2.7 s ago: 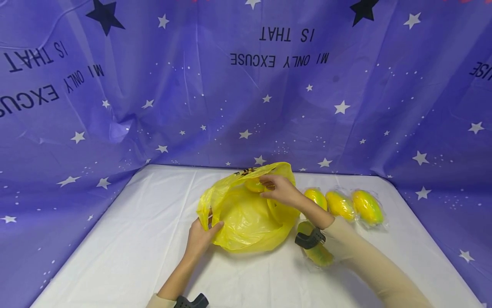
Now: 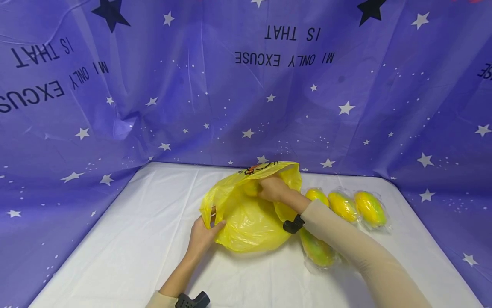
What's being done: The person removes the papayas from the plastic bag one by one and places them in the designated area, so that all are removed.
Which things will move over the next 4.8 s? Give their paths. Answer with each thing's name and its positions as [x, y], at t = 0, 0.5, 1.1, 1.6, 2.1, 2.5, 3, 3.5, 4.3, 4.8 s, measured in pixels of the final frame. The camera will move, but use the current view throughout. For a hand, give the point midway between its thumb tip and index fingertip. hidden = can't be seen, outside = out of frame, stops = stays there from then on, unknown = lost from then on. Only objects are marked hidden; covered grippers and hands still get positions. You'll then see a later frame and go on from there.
plastic-wrapped yellow-green papaya: [252, 187] [246, 197] [241, 202] [246, 201] [257, 200] [262, 198] [273, 194] [292, 192] [322, 199] [340, 202]
right hand: [250, 186] [245, 197] [243, 202] [247, 200] [259, 196] [266, 193] [279, 190] [300, 187] [331, 194] [347, 195]

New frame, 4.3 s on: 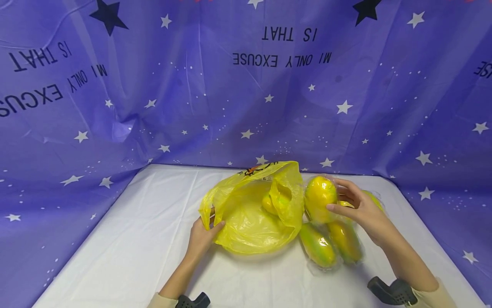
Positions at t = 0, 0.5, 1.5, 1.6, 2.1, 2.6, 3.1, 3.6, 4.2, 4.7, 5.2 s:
plastic-wrapped yellow-green papaya: [321, 198] [338, 201] [369, 216] [371, 218] [374, 228] [372, 235] [372, 238] [371, 237] stops
right hand: [329, 193] [346, 195] [377, 209] [378, 210] [381, 219] [379, 226] [378, 228] [376, 227] [375, 224] [377, 221] [365, 210]

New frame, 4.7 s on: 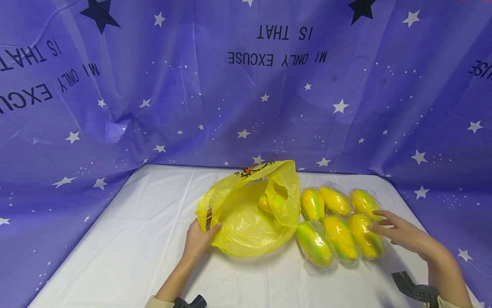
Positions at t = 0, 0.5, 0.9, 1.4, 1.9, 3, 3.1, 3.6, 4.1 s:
right hand: [373, 220] [361, 209] [318, 212] [278, 223] [262, 222] [269, 199] [270, 199] [276, 200] [277, 197]

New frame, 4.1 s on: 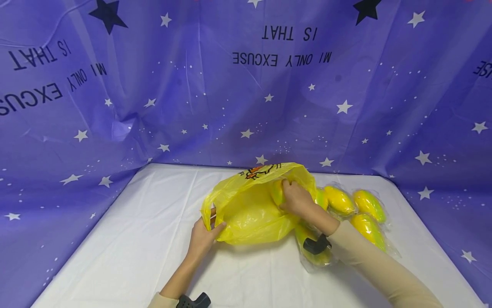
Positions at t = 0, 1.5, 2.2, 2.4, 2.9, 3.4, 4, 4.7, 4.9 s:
plastic-wrapped yellow-green papaya: [278, 194] [266, 204] [274, 199] [280, 198] [293, 200] [310, 203] [322, 203] [350, 202] [357, 202]
right hand: [281, 196] [271, 202] [281, 198] [287, 195] [301, 197] [318, 200] [332, 199] [363, 200] [368, 201]

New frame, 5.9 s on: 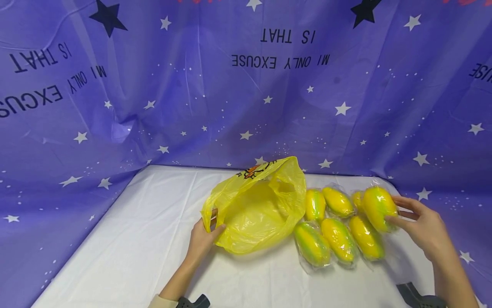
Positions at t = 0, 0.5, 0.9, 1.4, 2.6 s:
plastic-wrapped yellow-green papaya: [380, 209] [388, 214] [394, 220] [393, 224] [394, 229]
right hand: [389, 208] [398, 211] [404, 218] [403, 227] [398, 233]

